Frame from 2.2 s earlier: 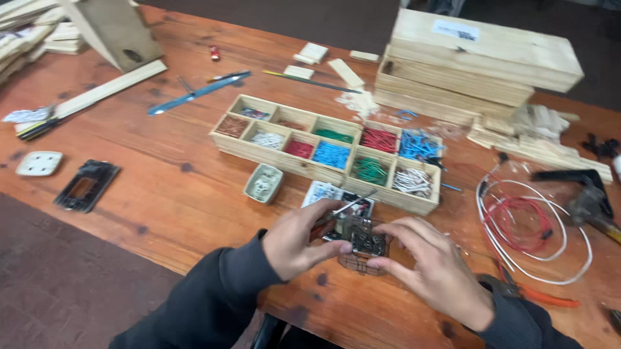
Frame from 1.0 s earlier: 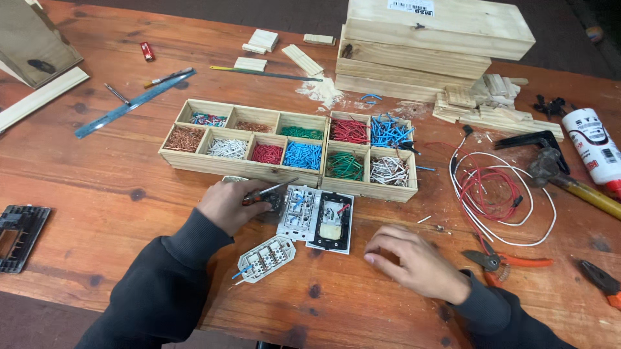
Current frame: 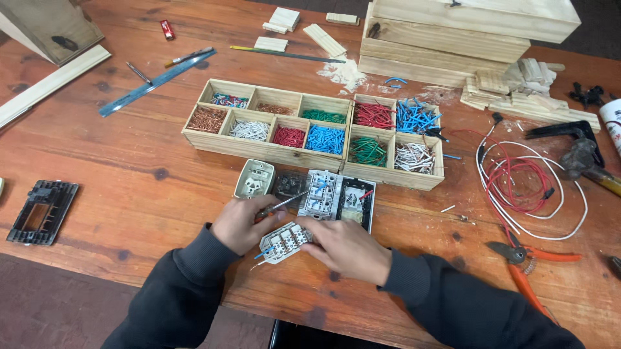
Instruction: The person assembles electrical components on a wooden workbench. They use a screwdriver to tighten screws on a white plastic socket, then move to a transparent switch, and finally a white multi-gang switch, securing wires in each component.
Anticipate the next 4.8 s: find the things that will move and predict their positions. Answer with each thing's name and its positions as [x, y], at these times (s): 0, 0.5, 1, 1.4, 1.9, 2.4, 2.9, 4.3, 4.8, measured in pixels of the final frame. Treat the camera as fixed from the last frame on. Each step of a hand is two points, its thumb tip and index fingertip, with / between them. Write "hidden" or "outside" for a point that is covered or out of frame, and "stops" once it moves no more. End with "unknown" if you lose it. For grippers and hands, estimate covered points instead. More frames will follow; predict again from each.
orange-handled screwdriver: [276, 207] [322, 230] [411, 239] [406, 240] [404, 233] [403, 233] [404, 234] [527, 197] [480, 210]
white multi-gang switch with wires: [284, 242] [351, 264] [410, 260] [406, 256] [409, 256] [410, 255] [409, 255] [419, 247] [413, 250]
left hand: [283, 216]/[284, 205] [331, 241]/[332, 237] [420, 252]/[417, 232] [424, 263]/[408, 237] [422, 265]/[409, 241] [424, 263]/[412, 238] [424, 263]/[413, 237] [423, 247]/[432, 225] [416, 265]/[431, 223]
right hand: [305, 245]/[296, 222] [374, 270]/[365, 247] [442, 265]/[432, 238] [442, 259]/[440, 249] [450, 255]/[444, 247] [458, 254]/[444, 242] [444, 249]/[442, 249] [527, 206]/[538, 191] [469, 215]/[484, 191]

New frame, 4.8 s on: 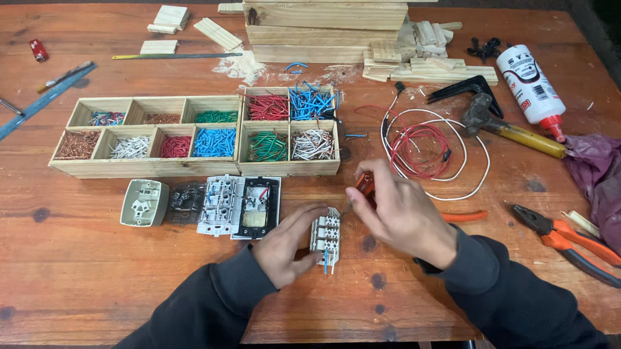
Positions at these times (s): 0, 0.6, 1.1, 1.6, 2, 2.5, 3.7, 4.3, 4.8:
orange-handled screwdriver: [361, 188] [362, 192] [361, 200] [355, 199] [351, 196] stops
right hand: [351, 195]/[363, 168] [351, 198]/[361, 186] [353, 200]/[351, 191] [360, 205]/[355, 189] [352, 196]/[349, 184] [355, 197]/[351, 173] [356, 201]/[355, 182] [343, 194]/[356, 183] [346, 187]/[362, 180]

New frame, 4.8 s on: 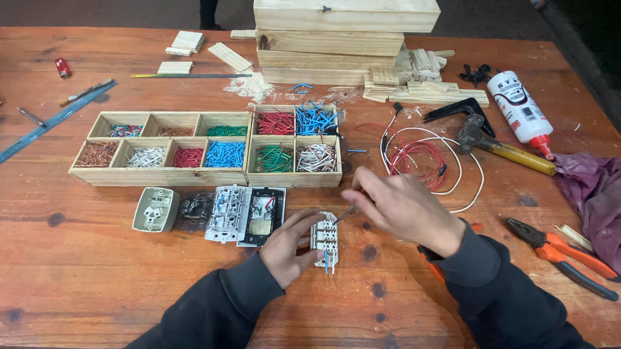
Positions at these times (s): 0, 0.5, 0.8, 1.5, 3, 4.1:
orange-handled screwdriver: [354, 204] [352, 204] [354, 200] [363, 201] [350, 215] [352, 215]
right hand: [348, 196]/[363, 190] [351, 191]/[357, 188] [343, 207]/[349, 189] [356, 199]/[365, 193] [351, 213]/[356, 208] [357, 219]/[351, 208]

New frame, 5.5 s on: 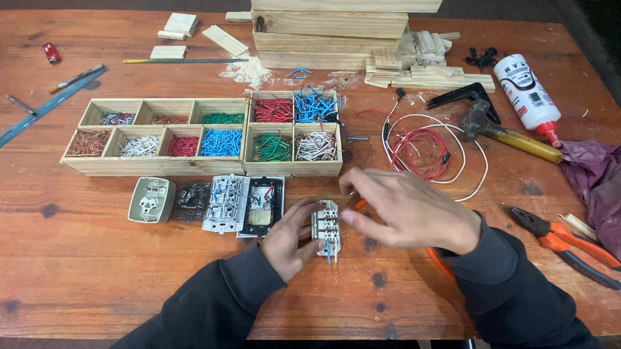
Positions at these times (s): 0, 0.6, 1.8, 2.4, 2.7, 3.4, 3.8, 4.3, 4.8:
orange-handled screwdriver: [355, 204] [357, 200] [359, 204] [359, 203] [363, 198] [357, 210] [344, 230] [350, 226] [363, 216]
right hand: [346, 215]/[350, 195] [354, 205]/[351, 193] [351, 212]/[356, 197] [355, 206]/[356, 196] [350, 195]/[356, 191] [343, 209]/[353, 208] [347, 210]/[356, 216] [351, 216]/[356, 208] [356, 218]/[363, 208]

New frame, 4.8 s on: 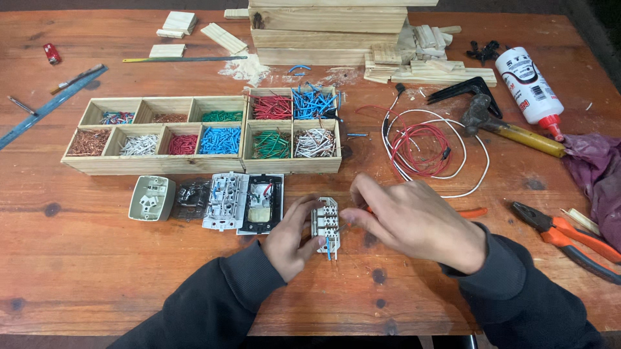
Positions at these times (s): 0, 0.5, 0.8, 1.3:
right hand: [354, 214]/[362, 204] [355, 221]/[353, 204] [363, 232]/[351, 211] [348, 227]/[352, 208]

